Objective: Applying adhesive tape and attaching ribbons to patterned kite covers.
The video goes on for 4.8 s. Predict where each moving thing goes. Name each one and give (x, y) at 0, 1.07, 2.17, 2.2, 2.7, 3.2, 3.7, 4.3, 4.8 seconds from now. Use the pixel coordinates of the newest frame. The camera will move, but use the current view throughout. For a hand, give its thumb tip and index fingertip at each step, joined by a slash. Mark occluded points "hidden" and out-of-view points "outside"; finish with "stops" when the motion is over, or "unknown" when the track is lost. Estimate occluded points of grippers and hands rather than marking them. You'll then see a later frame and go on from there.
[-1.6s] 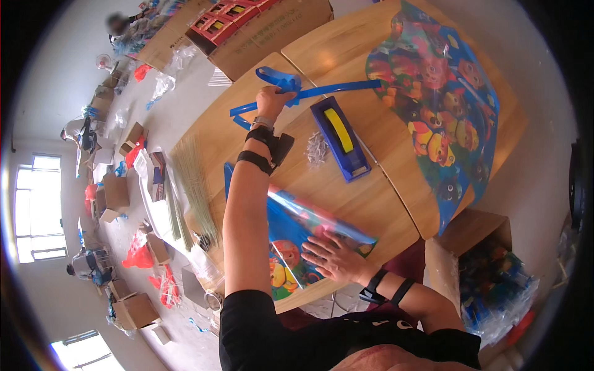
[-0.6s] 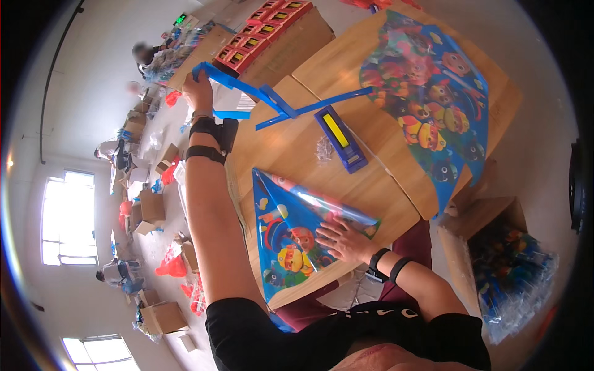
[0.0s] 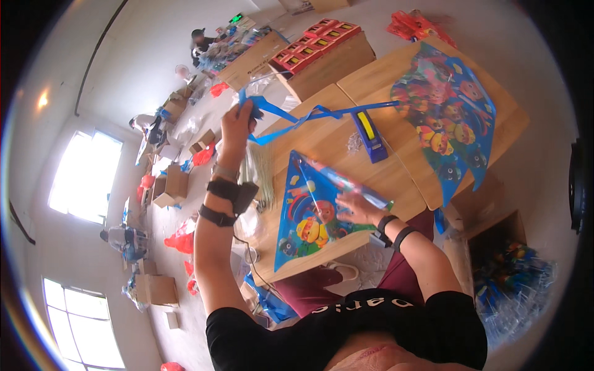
blue ribbon: (260, 104) (294, 253) (349, 248) (349, 246) (375, 214) (341, 259) (350, 284) (364, 261) (366, 260)
blue ribbon: hidden (336, 244) (395, 98) (393, 97) (395, 143) stops
left hand: (248, 102)/(257, 114) (286, 248)/(300, 255) (382, 90)/(382, 83) (384, 90)/(384, 84) (341, 186)/(355, 196) (320, 240)/(344, 237) (322, 259)/(326, 259) (359, 242)/(361, 245) (361, 240)/(360, 245)
right hand: (337, 215)/(336, 199) (311, 245)/(303, 239) (358, 264)/(357, 263) (358, 261)/(357, 260) (372, 231)/(368, 233) (347, 270)/(346, 270) (368, 259)/(370, 264) (365, 252)/(367, 251) (380, 225)/(381, 221)

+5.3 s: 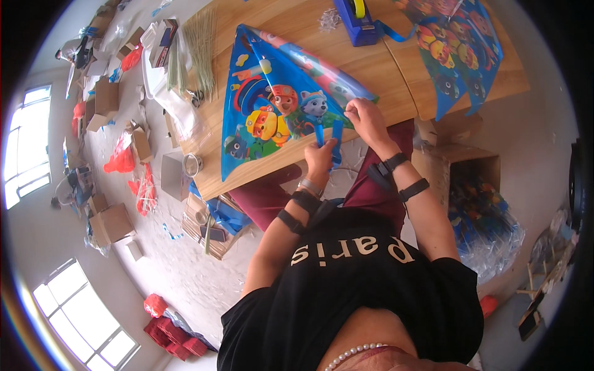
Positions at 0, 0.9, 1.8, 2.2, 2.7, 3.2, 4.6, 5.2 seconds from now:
left hand: (334, 139)/(333, 145) (336, 139)/(335, 145) (325, 146)/(324, 151) (328, 152)/(337, 130) stops
right hand: (347, 113)/(351, 109) (342, 115)/(348, 112) (340, 121)/(347, 113) (341, 120)/(349, 114) (346, 106)/(347, 109) (344, 114)/(347, 111) (376, 42)/(378, 42) (372, 23)/(372, 28)

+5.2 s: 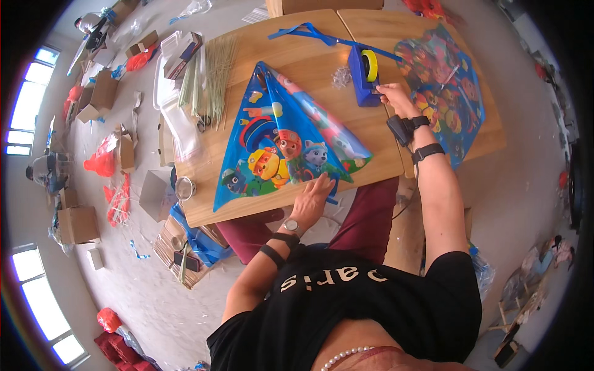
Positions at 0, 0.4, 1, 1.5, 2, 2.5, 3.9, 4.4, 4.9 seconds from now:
blue ribbon: (332, 199) (331, 200) (329, 200) (331, 198) (331, 199) (330, 199) (330, 203) (326, 205) (313, 210)
piece of clear tape: hidden (373, 91) (375, 103) (345, 164) (338, 173) (336, 174) (333, 169) hidden hidden
left hand: (320, 198)/(332, 182) (319, 201)/(332, 182) (317, 200)/(331, 182) (319, 200)/(332, 180) (318, 201)/(332, 181) (317, 201)/(332, 181) (319, 200)/(331, 181) (318, 205)/(327, 190) (281, 198)/(299, 204)
right hand: (374, 86)/(373, 90) (380, 90)/(378, 91) (377, 99)/(382, 104) (355, 157)/(347, 161) (346, 170)/(337, 172) (343, 172)/(334, 174) (330, 166)/(343, 162) (332, 160)/(344, 160) (386, 87)/(386, 86)

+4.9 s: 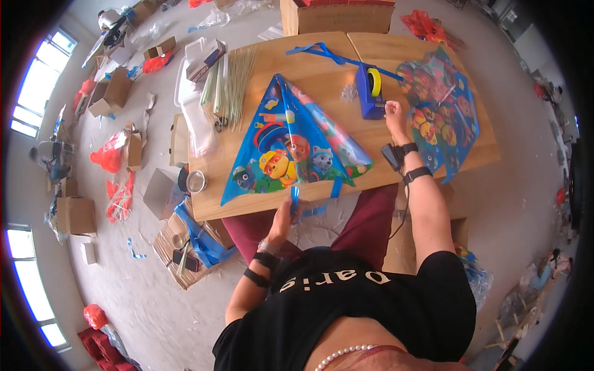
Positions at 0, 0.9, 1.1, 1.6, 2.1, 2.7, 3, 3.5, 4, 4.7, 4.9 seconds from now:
blue ribbon: (314, 211) (310, 214) (308, 218) (307, 218) (290, 220) (277, 214) (271, 216) (261, 217) (262, 215) (250, 216) (248, 216)
piece of clear tape: hidden hidden (372, 107) (374, 111) (381, 117) (242, 176) (225, 196) (231, 196) (229, 194) (237, 185) (237, 186)
left hand: (285, 199)/(301, 206) (292, 208)/(297, 210) (291, 207)/(297, 210) (285, 206)/(291, 209) (249, 199)/(256, 196) (237, 204)/(240, 208) (237, 205)/(240, 210) (235, 206)/(232, 217) (236, 202)/(234, 207) stops
right hand: (382, 103)/(382, 102) (372, 102)/(373, 105) (377, 102)/(376, 103) (374, 108)/(373, 110) (384, 116)/(385, 119) (250, 175)/(244, 167) (235, 198)/(225, 187) (239, 198)/(228, 187) (237, 198)/(227, 186) (242, 193)/(237, 180) (242, 194)/(236, 181)

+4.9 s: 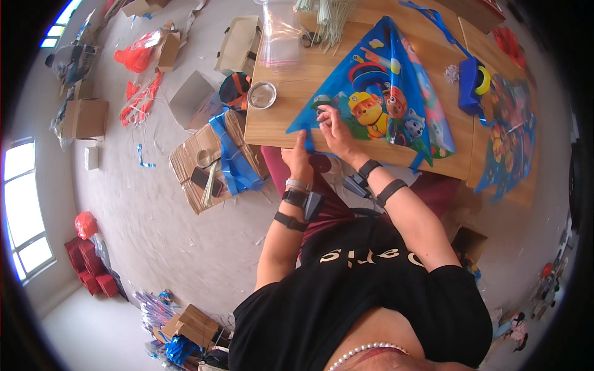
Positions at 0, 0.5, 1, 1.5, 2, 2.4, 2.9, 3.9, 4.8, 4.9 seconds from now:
blue ribbon: (314, 150) (305, 145) (308, 147) (313, 146) (333, 155) (344, 157) (340, 157) (335, 155) stops
piece of clear tape: (319, 113) (316, 112) (317, 114) (320, 114) (320, 114) (322, 111) (310, 121) stops
right hand: (322, 125)/(321, 107) (319, 125)/(317, 107) (321, 125)/(319, 109) (322, 125)/(320, 108) (323, 124)/(321, 107) (324, 119)/(322, 105) (319, 116)/(310, 122) (318, 119)/(310, 124) (306, 116)/(318, 105) (306, 116)/(319, 105)

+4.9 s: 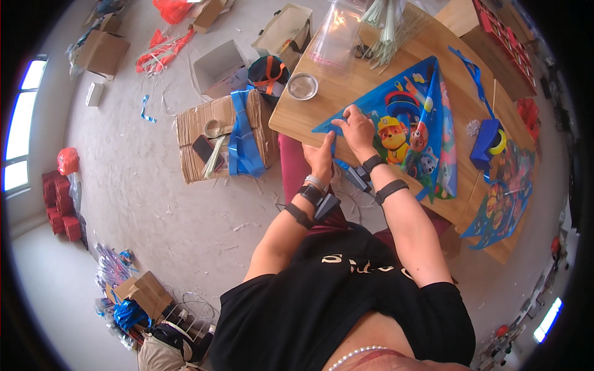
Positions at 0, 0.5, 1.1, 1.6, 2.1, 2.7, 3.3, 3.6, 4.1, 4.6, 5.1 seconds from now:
blue cartoon kite cover: (411, 129) (411, 129) (410, 122) (407, 122) (415, 123) (422, 119) (415, 114) stops
blue ribbon: (342, 165) (339, 163) (360, 179) (356, 175) (360, 182) (427, 217) (443, 216) stops
blue ribbon: hidden hidden hidden hidden hidden hidden hidden hidden hidden (253, 160) (252, 173)
left hand: (331, 133)/(313, 130) (331, 132)/(314, 128) (327, 125)/(320, 110) (328, 117)/(322, 111) (314, 67)/(310, 63) (356, 87)/(358, 83) (380, 179)/(391, 158) (345, 130)/(335, 107) (309, 109)/(299, 98) (262, 166)/(254, 173) (255, 182)/(256, 184)
right hand: (331, 122)/(347, 116) (336, 114)/(345, 112) (424, 172)/(435, 168) (421, 168)/(423, 167) (483, 171)/(485, 172) (459, 162)/(462, 155) (389, 178)/(398, 159) (391, 176)/(401, 158) (397, 179)/(406, 160) unknown

